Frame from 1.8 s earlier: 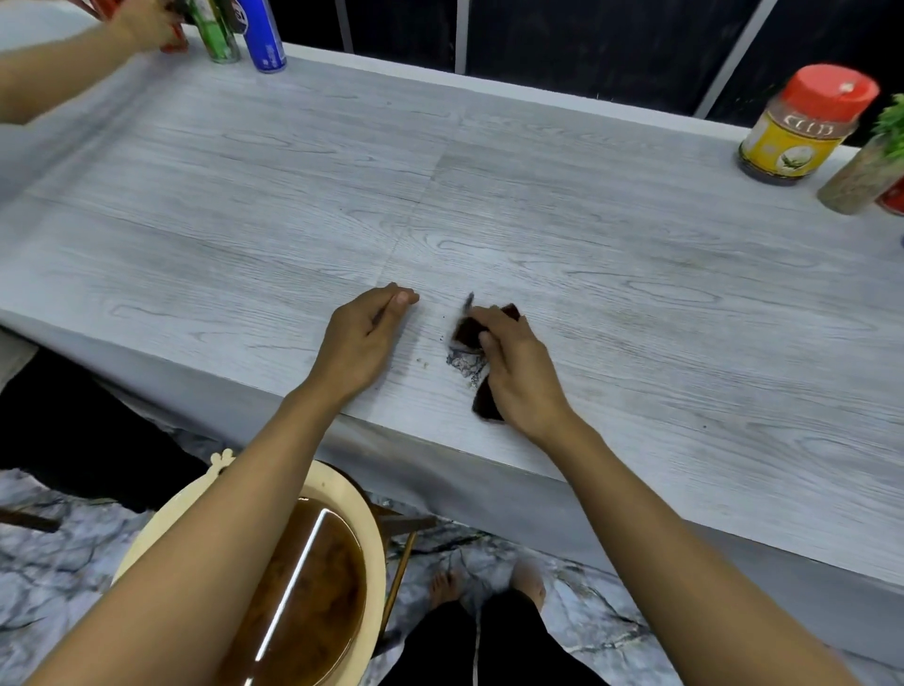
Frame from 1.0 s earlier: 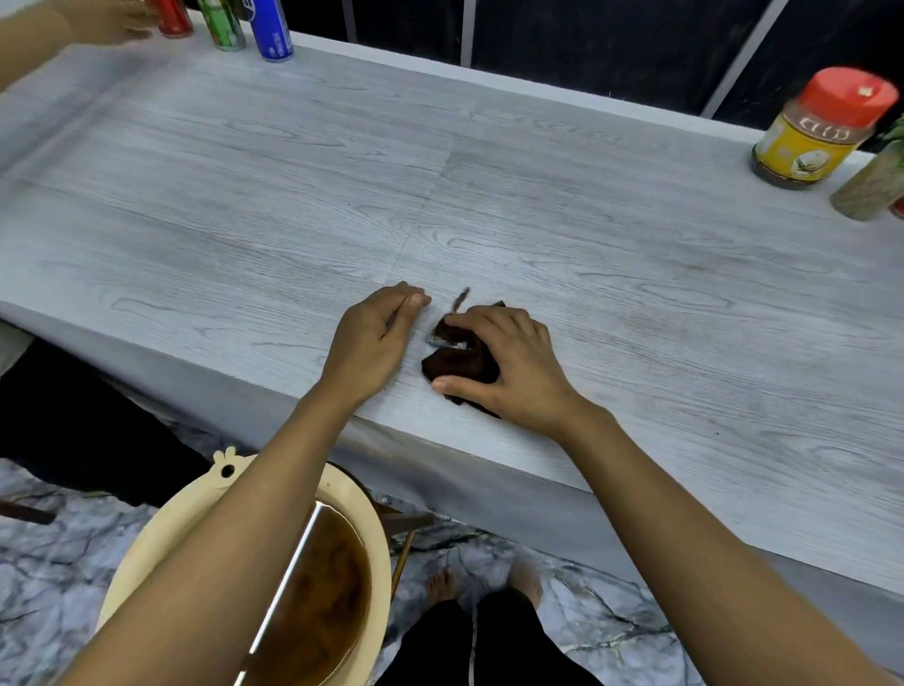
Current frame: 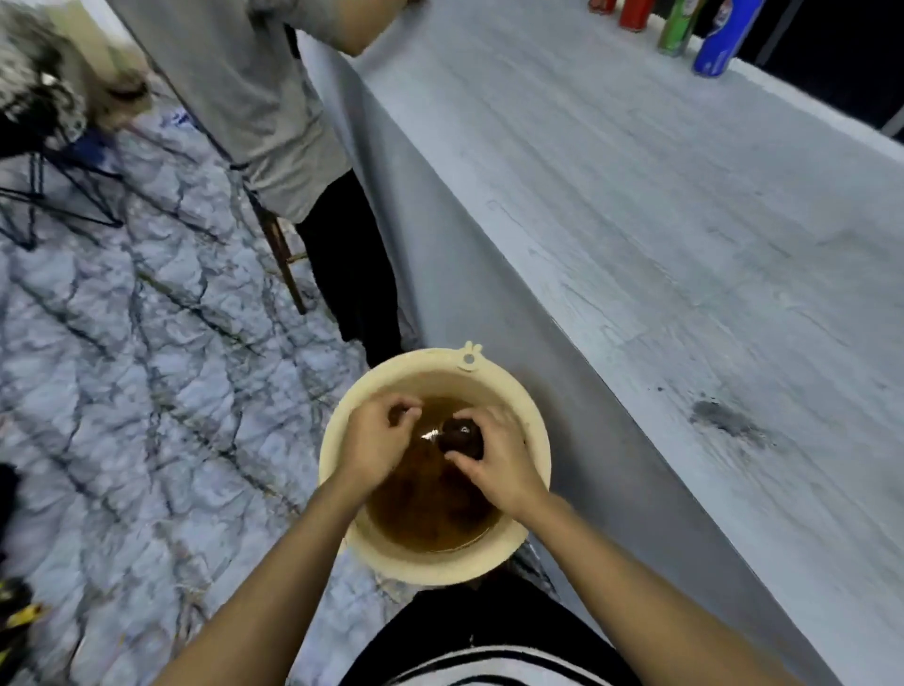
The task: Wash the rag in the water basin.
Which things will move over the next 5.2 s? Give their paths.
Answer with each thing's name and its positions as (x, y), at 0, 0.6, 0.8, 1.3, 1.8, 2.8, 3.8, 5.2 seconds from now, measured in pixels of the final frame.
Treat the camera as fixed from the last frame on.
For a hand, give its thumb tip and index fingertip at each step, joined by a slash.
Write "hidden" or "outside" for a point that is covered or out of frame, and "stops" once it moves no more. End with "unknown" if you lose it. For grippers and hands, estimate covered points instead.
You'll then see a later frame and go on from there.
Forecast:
dark brown rag: (460, 437) (434, 471) (439, 470) (430, 465) (423, 468) (423, 463) (425, 462) (431, 456)
left hand: (416, 409)/(425, 405) (423, 487)/(413, 459) (429, 490)/(412, 454) (424, 480)/(416, 453) (419, 459)/(412, 448) (439, 473)/(435, 446) (424, 489)/(421, 467) (398, 461)/(400, 441)
right hand: (444, 454)/(452, 415) (474, 471)/(429, 438) (475, 463)/(455, 436) (432, 488)/(421, 457) (433, 479)/(415, 454) (437, 472)/(437, 446) (441, 478)/(415, 449) (466, 456)/(444, 435)

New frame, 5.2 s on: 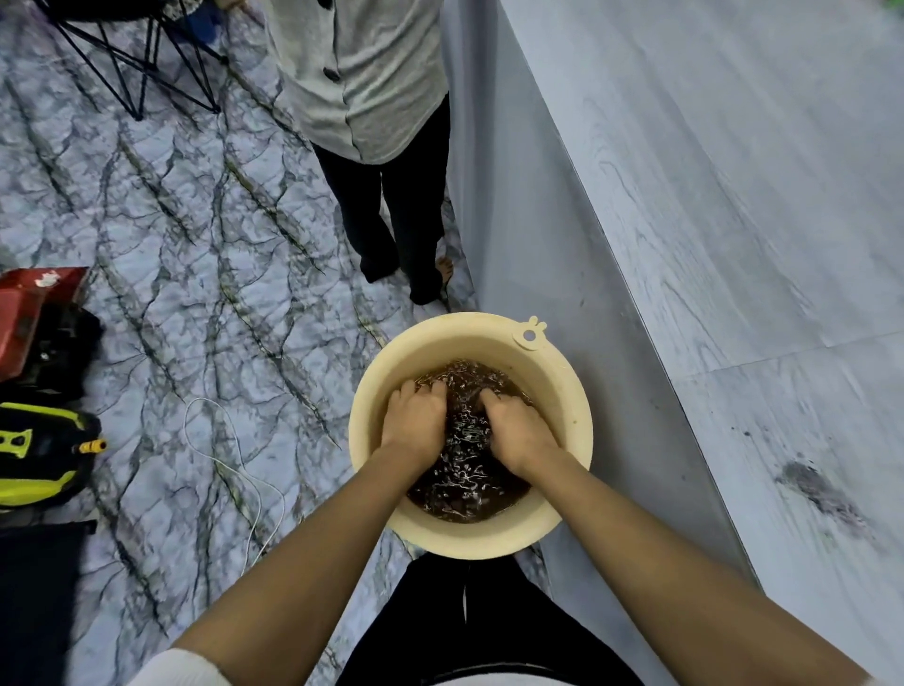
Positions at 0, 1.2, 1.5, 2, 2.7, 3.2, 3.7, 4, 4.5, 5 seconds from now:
dark brown rag: (465, 421) (470, 417) (476, 415) (472, 426) (489, 424) (460, 418) (472, 425) (471, 437) (476, 428) (476, 411)
left hand: (431, 417)/(437, 397) (463, 384)/(488, 357) (516, 399)/(485, 387) (498, 401)/(480, 399) (447, 415)/(453, 384) (453, 354)/(471, 349) (478, 384)/(468, 387) (459, 415)/(447, 412) (463, 403)/(448, 404) (493, 365)/(494, 369)
right hand: (500, 433)/(483, 404) (455, 435)/(454, 437) (451, 473)/(460, 451) (470, 452)/(473, 450) (477, 464)/(500, 440) (433, 427)/(452, 442) (460, 454)/(471, 452) (474, 448)/(479, 451) (479, 439)/(484, 439) (451, 447)/(467, 424)

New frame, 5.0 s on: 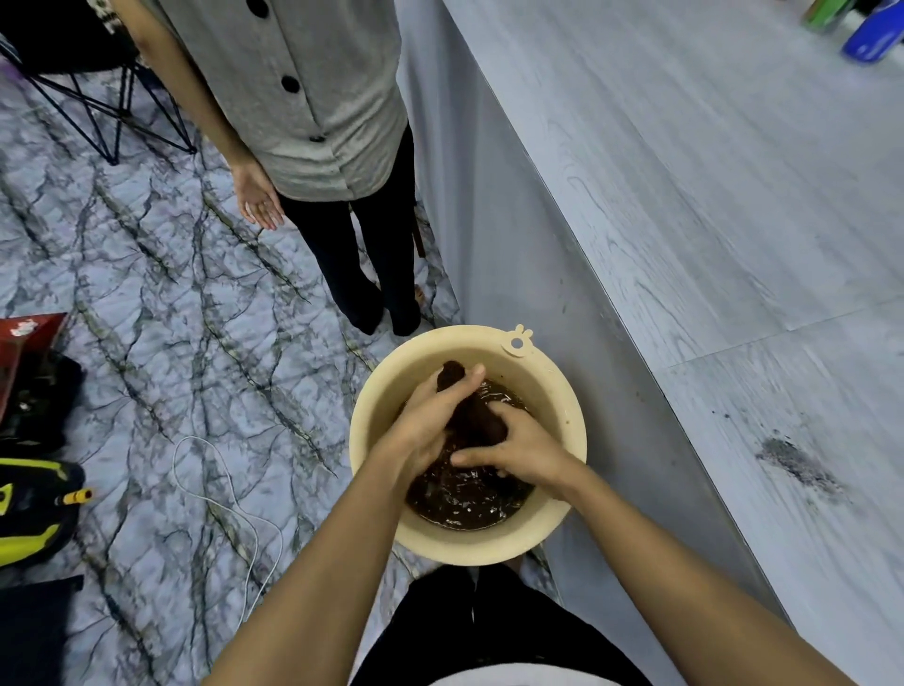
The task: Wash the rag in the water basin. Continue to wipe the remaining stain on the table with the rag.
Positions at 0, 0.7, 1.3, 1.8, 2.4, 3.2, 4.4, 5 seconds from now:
dark brown rag: (473, 419) (481, 394) (516, 439) outside outside outside outside outside
left hand: (486, 373)/(486, 377) (469, 401)/(474, 346) (525, 402)/(523, 378) outside outside outside outside outside
right hand: (452, 456)/(465, 433) (485, 408)/(506, 402) (525, 423)/(548, 415) outside outside outside outside outside

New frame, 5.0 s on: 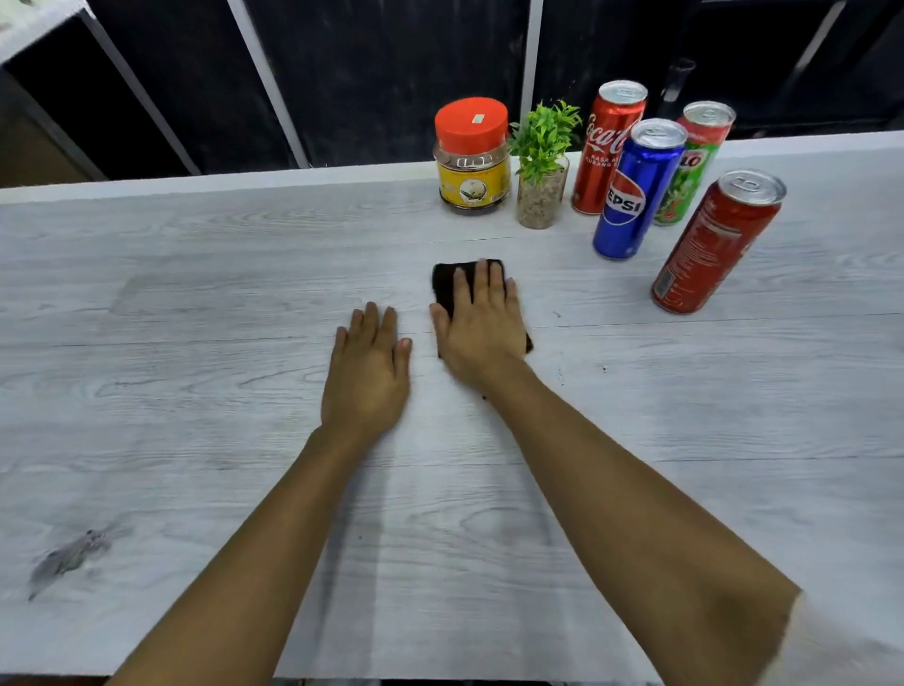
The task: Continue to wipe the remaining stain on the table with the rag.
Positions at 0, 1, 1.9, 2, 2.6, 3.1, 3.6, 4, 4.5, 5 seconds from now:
dark brown rag: (477, 301) (583, 368) (420, 486) (419, 426) (371, 373) (391, 312) (275, 339) (191, 422) (121, 357) (159, 357)
left hand: (401, 339)/(386, 307) (399, 342)/(389, 313) (257, 467)/(273, 437) (229, 464)/(246, 438) (221, 433)/(214, 378) (204, 377)/(207, 346) (82, 419)/(86, 387) (44, 441)/(59, 416) (13, 445)/(27, 423) outside
right hand: (446, 303)/(473, 269) (552, 368)/(581, 328) (403, 482)/(427, 424) (384, 427)/(416, 379) (335, 371)/(370, 331) (349, 317)/(378, 283) (249, 345)/(261, 307) (178, 435)/(182, 397) (93, 377)/(89, 352) (133, 368)/(136, 341)

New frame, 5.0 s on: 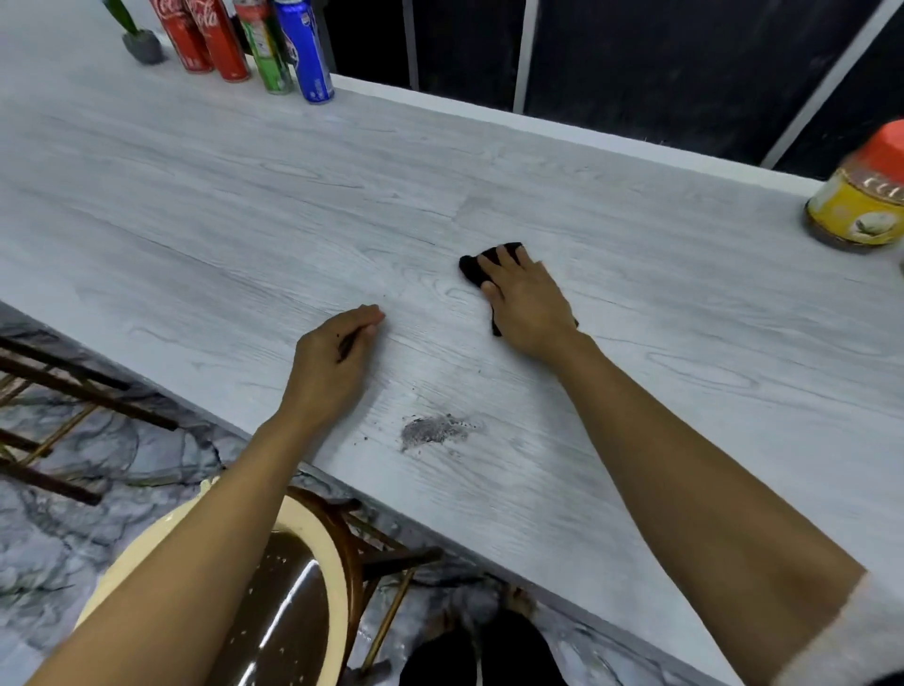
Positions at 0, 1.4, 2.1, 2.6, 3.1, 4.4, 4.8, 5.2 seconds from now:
dark brown rag: (506, 279) (388, 415) (452, 381) (425, 355) (500, 313) (342, 344) (461, 404) (325, 401)
left hand: (372, 330)/(382, 314) (330, 329)/(347, 320) (335, 333)/(351, 325) (340, 333)/(355, 327) (337, 333)/(352, 328) (279, 325)/(296, 317) stops
right hand: (489, 281)/(486, 256) (358, 453)/(370, 389) (426, 351)/(449, 345) (411, 366)/(430, 326) (493, 323)/(500, 298) (351, 354)/(342, 330) (451, 423)/(471, 384) (319, 430)/(327, 389)

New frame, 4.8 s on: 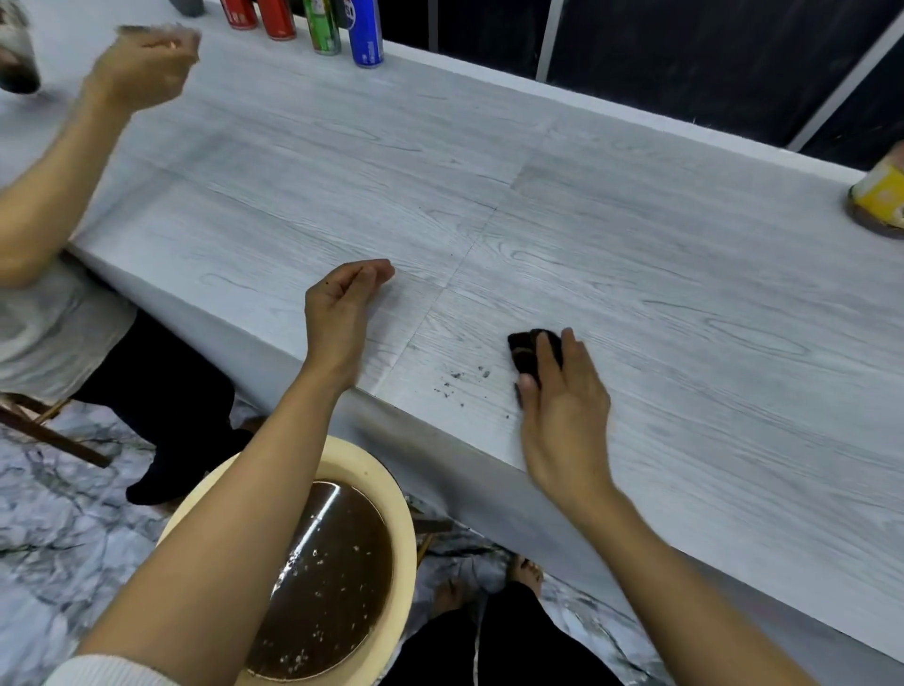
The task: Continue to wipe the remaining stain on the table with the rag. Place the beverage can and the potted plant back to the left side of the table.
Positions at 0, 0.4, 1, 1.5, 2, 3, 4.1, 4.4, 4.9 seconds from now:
dark brown rag: (537, 356) (405, 349) (382, 347) (430, 379) (430, 379) hidden hidden hidden hidden
blue Pepsi can: hidden hidden hidden hidden outside outside (703, 95) (655, 69) (654, 78)
red Coca-Cola can: hidden hidden hidden hidden outside outside (798, 126) (744, 81) (729, 82)
left hand: (370, 275)/(385, 268) (368, 277)/(382, 270) (358, 273)/(374, 265) (415, 266)/(426, 262) (837, 320)/(844, 322) outside (699, 147)/(663, 113) (659, 119)/(629, 90) (661, 127)/(621, 90)
right hand: (533, 372)/(548, 339) (401, 376)/(406, 338) (379, 364)/(374, 333) (499, 330)/(490, 326) outside/(876, 410) outside (721, 162)/(770, 152) (688, 125)/(735, 113) (673, 130)/(730, 112)

